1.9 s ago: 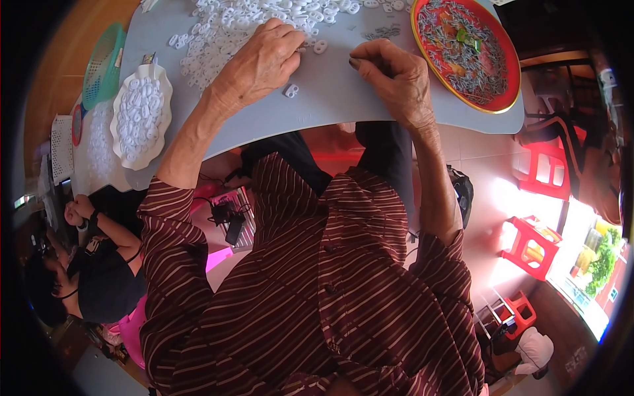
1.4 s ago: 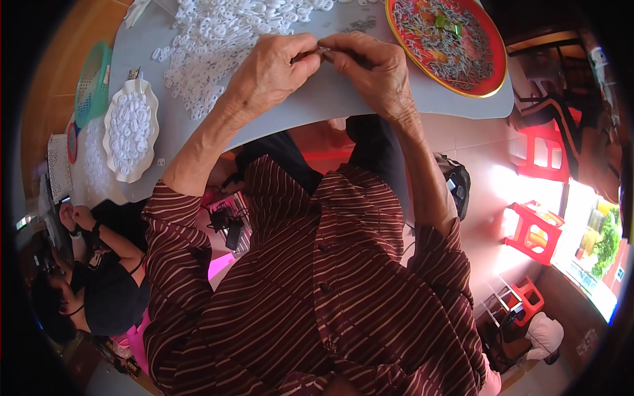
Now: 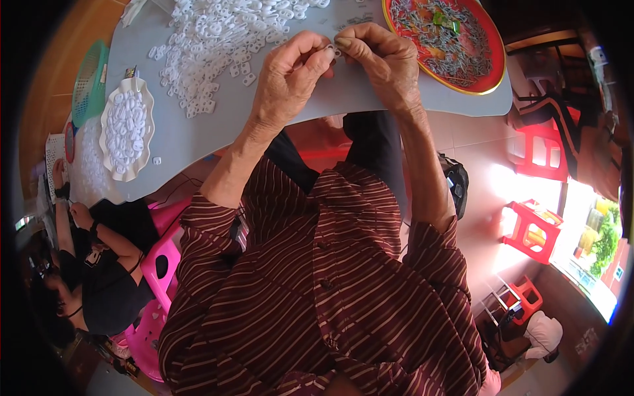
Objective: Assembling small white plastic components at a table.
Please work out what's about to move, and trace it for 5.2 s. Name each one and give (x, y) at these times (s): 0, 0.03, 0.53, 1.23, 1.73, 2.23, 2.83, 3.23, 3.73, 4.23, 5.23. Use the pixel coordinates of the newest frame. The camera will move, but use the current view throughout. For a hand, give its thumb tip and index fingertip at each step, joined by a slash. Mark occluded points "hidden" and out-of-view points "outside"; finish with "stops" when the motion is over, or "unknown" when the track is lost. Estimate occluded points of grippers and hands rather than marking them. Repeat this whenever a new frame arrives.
flat white plastic plate with holes: (334, 52) (333, 53) (333, 50) (330, 52) (338, 46) hidden hidden hidden (331, 39) (329, 40) (326, 42)
left hand: (331, 52)/(329, 54) (332, 52)/(330, 54) (329, 53)/(330, 52) (327, 53)/(326, 52) (333, 48)/(334, 47) (225, 68)/(228, 61) (286, 50)/(289, 40) (291, 49)/(298, 38) (319, 39)/(321, 25) (317, 31)/(325, 45) (316, 27)/(318, 38)
right hand: (340, 42)/(338, 37) (340, 42)/(338, 39) (337, 42)/(338, 45) (341, 38)/(341, 42) (342, 40)/(341, 45) (342, 41)/(340, 42) (327, 51)/(325, 43) (327, 50)/(327, 43) (345, 34)/(334, 33) (343, 36)/(338, 33) (334, 43)/(340, 28)

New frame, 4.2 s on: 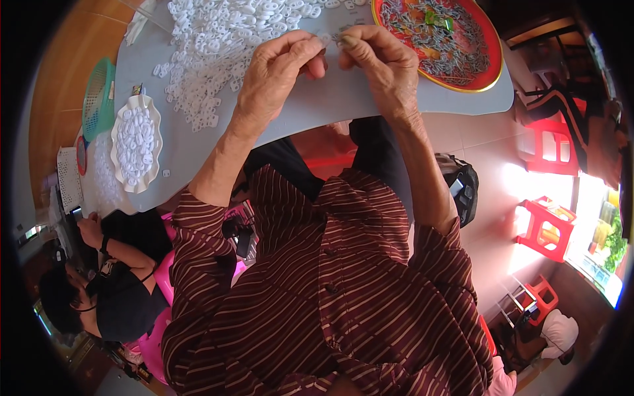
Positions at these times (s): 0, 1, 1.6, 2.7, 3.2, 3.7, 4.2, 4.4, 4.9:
left hand: (318, 40)/(327, 54) (317, 37)/(320, 47) (326, 43)/(320, 48) (320, 44)/(314, 47) (321, 47)/(316, 52) (323, 48)/(320, 55) (323, 50)/(317, 60) (323, 48)/(321, 58) (329, 44)/(327, 62)
right hand: (344, 44)/(339, 41) (336, 51)/(341, 36) (336, 53)/(333, 36) (325, 66)/(330, 40) (330, 64)/(335, 48) (331, 65)/(337, 50) (330, 67)/(337, 54) (334, 64)/(338, 52) (354, 38)/(348, 31)

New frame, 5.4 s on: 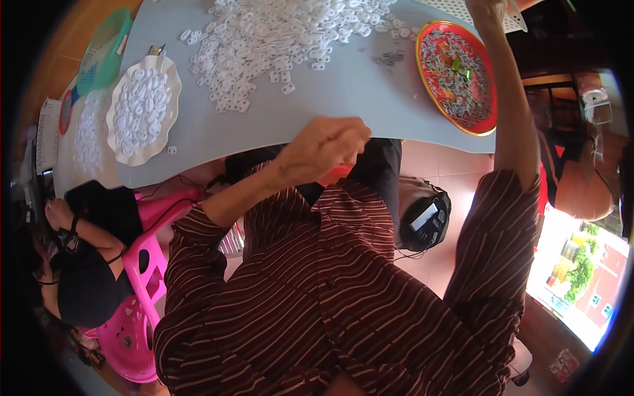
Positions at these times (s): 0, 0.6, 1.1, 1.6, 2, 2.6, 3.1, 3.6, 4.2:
flat white plastic plate with holes: (288, 88) (288, 88) (305, 79) (321, 71) (322, 75) (327, 82) (332, 88) (330, 87) (335, 84)
left hand: (361, 132)/(354, 151) (233, 30)/(249, 57) (286, 65)/(289, 83) (320, 72)/(320, 71) (322, 80)/(323, 76) (322, 77)/(333, 87) (321, 81)/(329, 86) (321, 81)/(329, 85) (332, 84)/(329, 86)
right hand: outside (301, 90)/(294, 81) (315, 84)/(315, 77) (341, 81)/(338, 69) (337, 82)/(334, 74) (340, 87)/(337, 78) (342, 43)/(337, 39) (333, 32)/(341, 38) (350, 76)/(346, 64)

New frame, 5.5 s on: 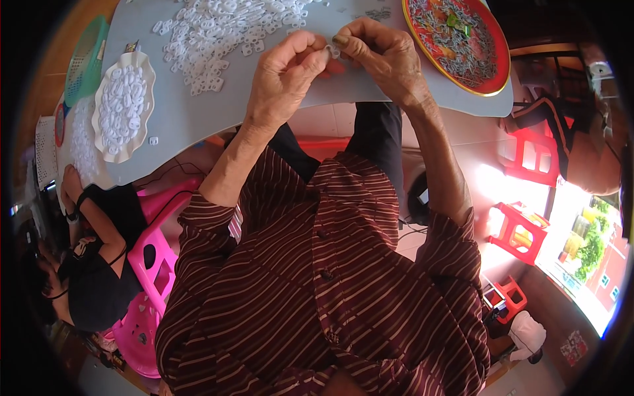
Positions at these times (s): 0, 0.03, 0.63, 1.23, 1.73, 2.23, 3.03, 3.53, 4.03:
flat white plastic plate with holes: (333, 50) (333, 51) (333, 50) (333, 48) hidden hidden hidden (350, 31) (354, 35)
oval white plastic cover: hidden hidden hidden hidden hidden hidden outside (345, 25) (350, 31)
left hand: (326, 53)/(328, 50) (328, 54)/(329, 51) (327, 57)/(329, 53) (325, 52)/(327, 48) outside outside outside (333, 27)/(341, 20) (338, 30)/(345, 22)
right hand: (338, 42)/(337, 42) (338, 42)/(338, 42) (338, 40)/(336, 39) (340, 49)/(340, 46) (344, 48)/(344, 47) (343, 47)/(344, 49) (341, 48)/(345, 48) (361, 33)/(360, 30) (359, 34)/(354, 31)

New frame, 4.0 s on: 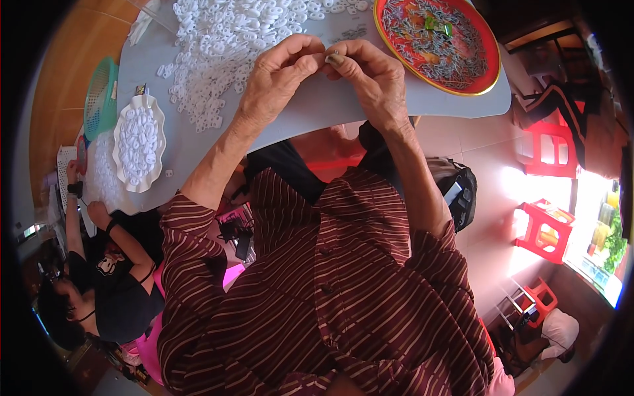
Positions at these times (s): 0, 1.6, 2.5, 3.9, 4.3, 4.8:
left hand: (315, 57)/(323, 48) (317, 49)/(317, 49) (322, 61)/(319, 68) (314, 76)/(323, 93) (305, 82)/(312, 100) (315, 86)/(322, 101)
right hand: (334, 59)/(331, 56) (321, 73)/(327, 52) (325, 81)/(335, 69) outside (294, 44)/(288, 41) (294, 51)/(288, 48)

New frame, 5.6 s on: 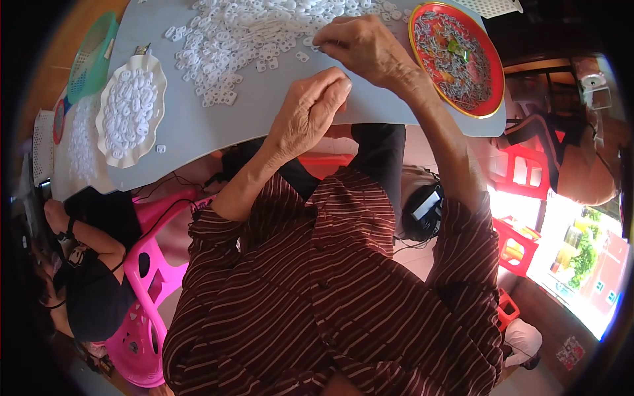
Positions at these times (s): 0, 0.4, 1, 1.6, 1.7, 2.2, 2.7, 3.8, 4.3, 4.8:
flat white plastic plate with holes: (301, 56) (301, 56) (301, 56) (301, 56) (302, 57) (308, 58) (313, 60) (332, 71) (329, 73) (336, 76)
left hand: (349, 83)/(343, 92) (348, 81)/(343, 90) (327, 55)/(330, 57) (267, 61)/(280, 62) (262, 63)/(275, 63) (284, 65)/(292, 67) (311, 67)/(307, 66) (325, 70)/(325, 72) (323, 71)/(324, 74) (329, 75)/(329, 77)
right hand: (327, 44)/(325, 40) (323, 44)/(327, 42) (336, 47)/(331, 41) (321, 52)/(318, 44) (308, 51)/(308, 45) (310, 50)/(314, 48) (323, 55)/(317, 55) (358, 23)/(364, 24) (341, 50)/(339, 44) (345, 64)/(342, 53)

